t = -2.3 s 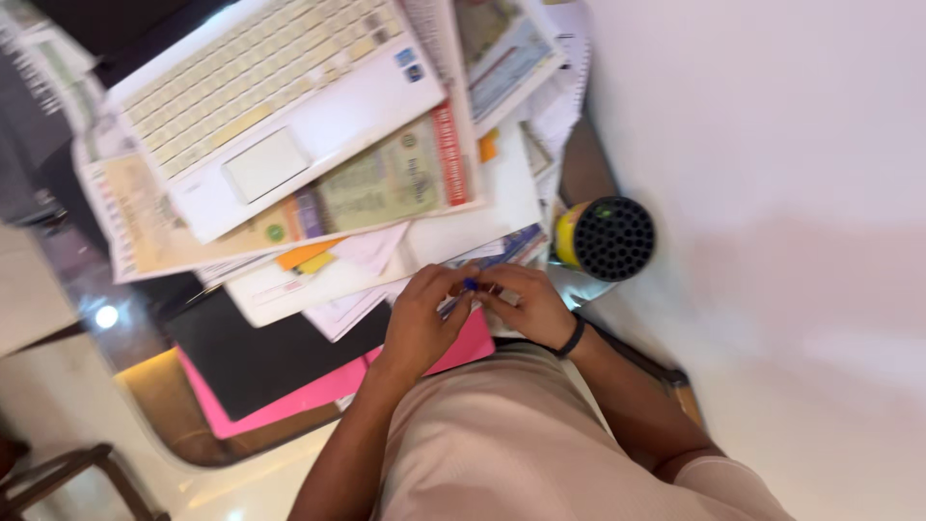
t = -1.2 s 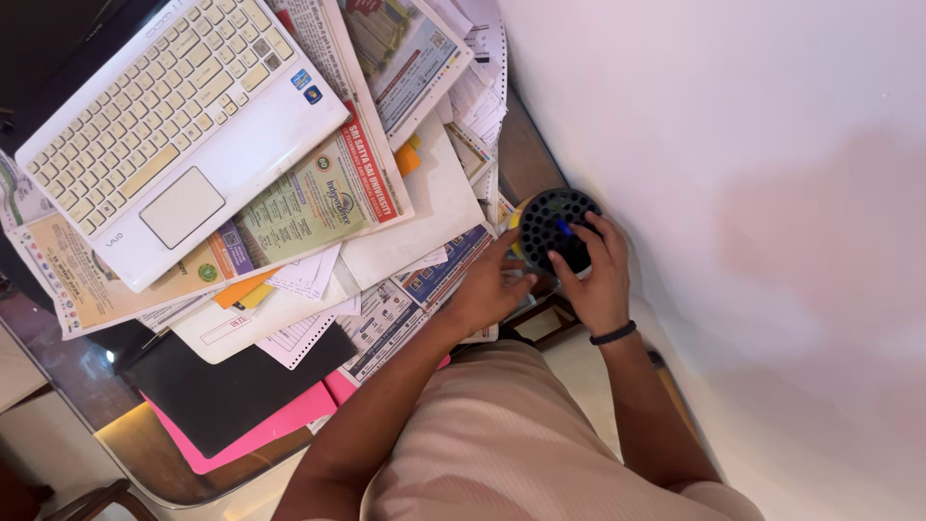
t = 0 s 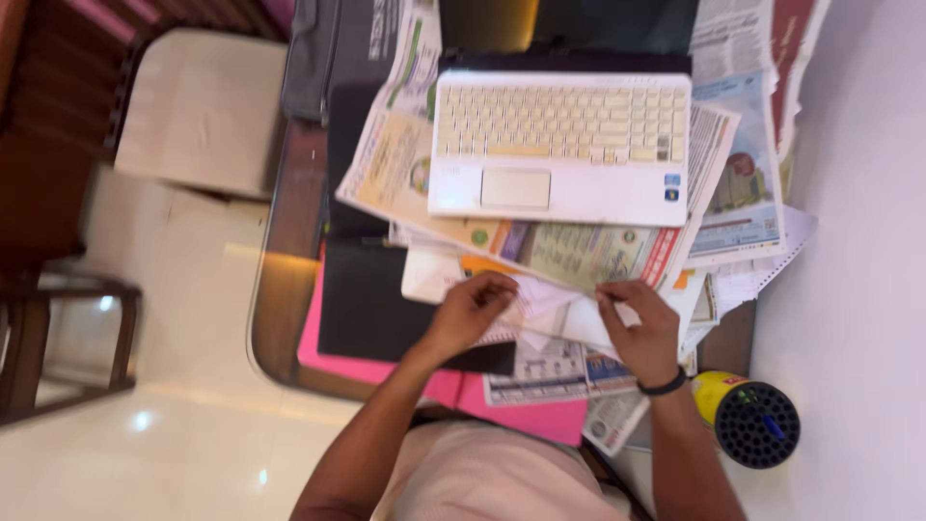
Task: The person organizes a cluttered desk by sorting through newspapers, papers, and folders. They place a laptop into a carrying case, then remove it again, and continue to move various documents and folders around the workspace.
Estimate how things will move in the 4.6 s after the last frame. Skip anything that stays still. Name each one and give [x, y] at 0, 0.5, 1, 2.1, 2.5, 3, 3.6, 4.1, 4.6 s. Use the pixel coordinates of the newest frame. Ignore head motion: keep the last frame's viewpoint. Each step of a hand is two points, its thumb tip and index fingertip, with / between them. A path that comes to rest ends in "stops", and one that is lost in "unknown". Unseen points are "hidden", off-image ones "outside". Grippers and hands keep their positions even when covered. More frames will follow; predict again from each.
white VAIO laptop: [560, 116] [560, 116] [555, 76] [531, 125] [537, 182] [529, 182] [503, 198] [436, 352] [332, 378]
left hand: [509, 298]/[513, 291] outside outside [384, 37]/[409, 29] [453, 210]/[451, 180] [426, 175]/[411, 161] [377, 172]/[376, 153] [306, 307]/[313, 264] [153, 339]/[174, 295]
right hand: [602, 296]/[606, 287] outside outside [803, 47]/[761, 28] [618, 199]/[623, 187] [627, 202]/[656, 191] [607, 226]/[638, 210] [517, 389]/[544, 378] [384, 441]/[435, 411]

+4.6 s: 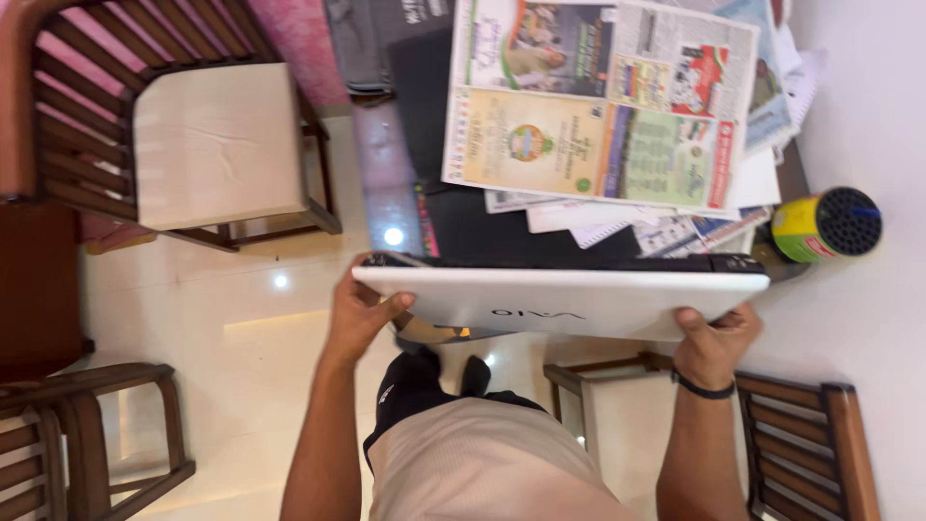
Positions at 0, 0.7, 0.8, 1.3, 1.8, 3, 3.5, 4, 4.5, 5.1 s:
white VAIO laptop: [557, 297] [272, 211] [239, 195] [197, 128] [199, 84] [293, 1] outside [328, 18] hidden hidden
gray laptop carrying case: [379, 36] [379, 36] [379, 36] [379, 36] [408, 12] [392, 7] [400, 8] outside outside outside
left hand: [412, 297]/[393, 259] [238, 263]/[245, 225] [210, 234]/[218, 209] [143, 134]/[165, 145] [150, 85]/[167, 101] [280, 0]/[295, 17] outside/[296, 8] [340, 26]/[350, 29] outside outside
right hand: [688, 310]/[702, 281] [298, 170]/[321, 107] [287, 138]/[295, 102] [293, 116]/[294, 106] [319, 41]/[321, 31] outside outside outside outside outside

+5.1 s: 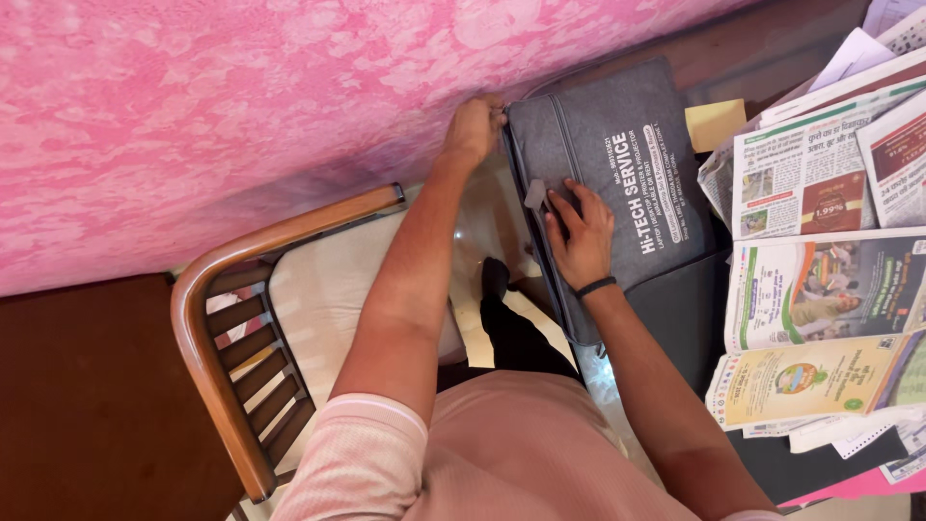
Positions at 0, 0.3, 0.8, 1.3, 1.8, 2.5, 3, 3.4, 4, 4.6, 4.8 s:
newspaper with yellow and green ads: [836, 333] [836, 333] [836, 333] [836, 333] [836, 333] [836, 333] [836, 333] [866, 281] [888, 318] [839, 357] [894, 381]
left hand: [495, 118]/[502, 107] [493, 138]/[491, 135] [533, 266]/[532, 266] [568, 364]/[576, 355] [591, 446]/[595, 436] outside [851, 390]/[840, 379] outside [871, 278]/[886, 253] [801, 389]/[787, 366] [830, 410]/[842, 404]
right hand: [551, 217]/[552, 194] [557, 213]/[554, 191] [559, 211]/[554, 189] [579, 301]/[584, 287] [665, 480]/[666, 470] outside [867, 471]/[860, 457] [860, 403]/[853, 388] [908, 377]/[918, 364] [897, 370]/[902, 340] outside

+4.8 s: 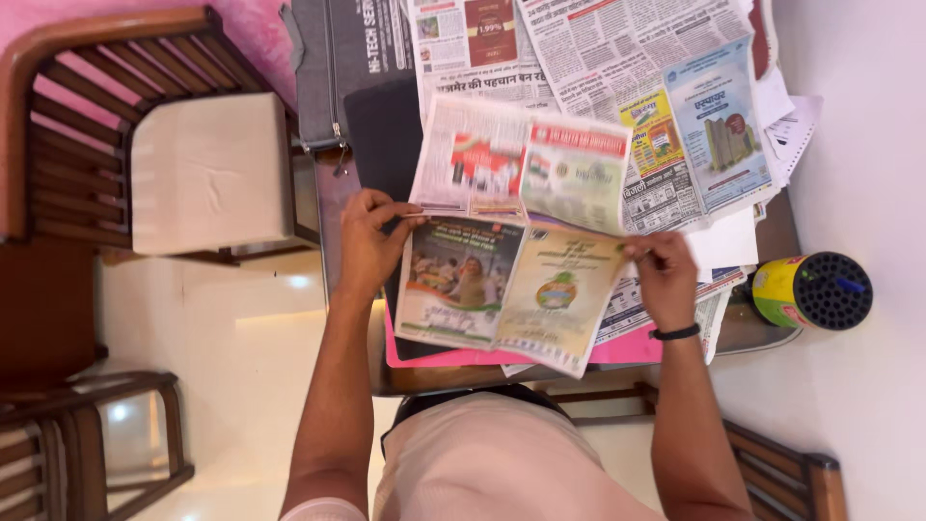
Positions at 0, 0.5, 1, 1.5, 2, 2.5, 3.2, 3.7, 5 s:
newspaper with yellow and green ads: [518, 224] [520, 202] [486, 253] [459, 246] [495, 335] [628, 514] outside outside outside
newspaper with red banner and blue ad: [644, 87] [644, 87] [644, 87] [644, 87] [644, 87] [644, 87] [644, 87] [644, 87] [646, 66]
left hand: [419, 219]/[415, 203] [386, 253]/[384, 244] [417, 335]/[431, 316] [427, 298]/[408, 278] [442, 367]/[444, 357] [590, 513]/[599, 497] outside outside [604, 111]/[599, 82]
right hand: [633, 250]/[628, 236] [636, 297]/[646, 282] [518, 332]/[566, 299] [428, 337]/[437, 293] [529, 403]/[540, 388] outside outside outside [686, 105]/[682, 65]

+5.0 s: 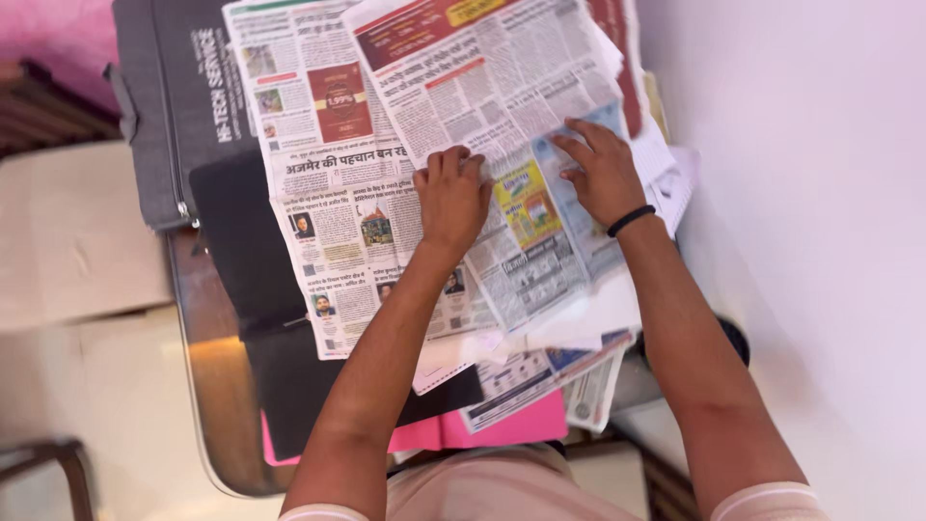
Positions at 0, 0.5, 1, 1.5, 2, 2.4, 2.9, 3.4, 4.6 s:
newspaper with red banner and blue ad: [514, 152] [525, 136] [542, 140] [564, 406] [491, 463] [485, 441] [421, 479] [431, 471] outside
left hand: [488, 185]/[480, 159] [494, 171]/[486, 149] [496, 179]/[504, 167] [481, 367]/[499, 352] [439, 491]/[450, 488] [430, 470]/[437, 465] [414, 476]/[423, 471] [397, 430]/[384, 406] outside
right hand: [564, 177]/[555, 142] [554, 155]/[546, 131] [570, 163]/[564, 135] [604, 342]/[605, 343] [517, 492]/[518, 475] [533, 484]/[561, 456] [418, 505]/[428, 478] [463, 468]/[475, 457] outside

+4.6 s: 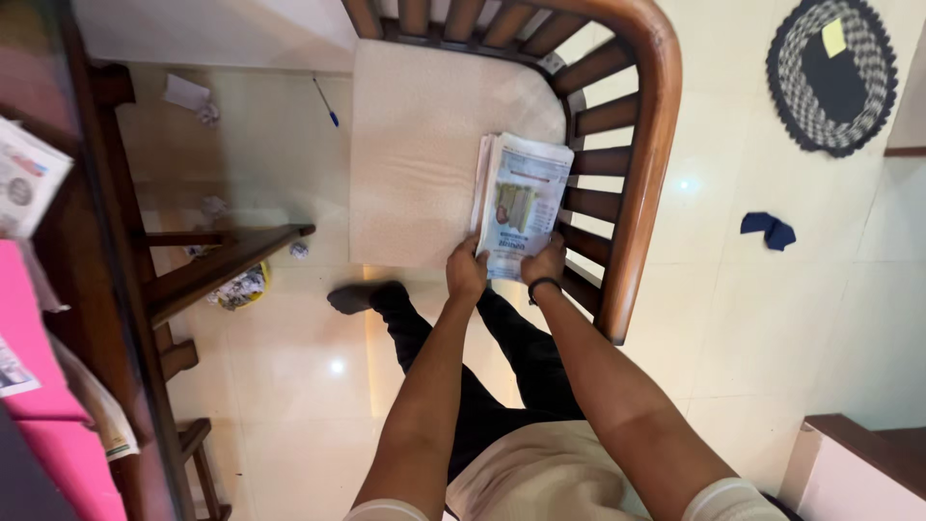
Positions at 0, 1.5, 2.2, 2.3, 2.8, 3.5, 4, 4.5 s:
newspaper with red banner and blue ad: [524, 205] hidden hidden hidden hidden [418, 301] stops
newspaper with Hindi headline and portraits: outside outside outside outside outside outside outside [391, 325]
left hand: [485, 252]/[479, 234] outside outside outside outside outside outside [369, 337]/[361, 321]
right hand: [530, 256]/[554, 232] outside outside outside outside outside outside [453, 250]/[463, 220]

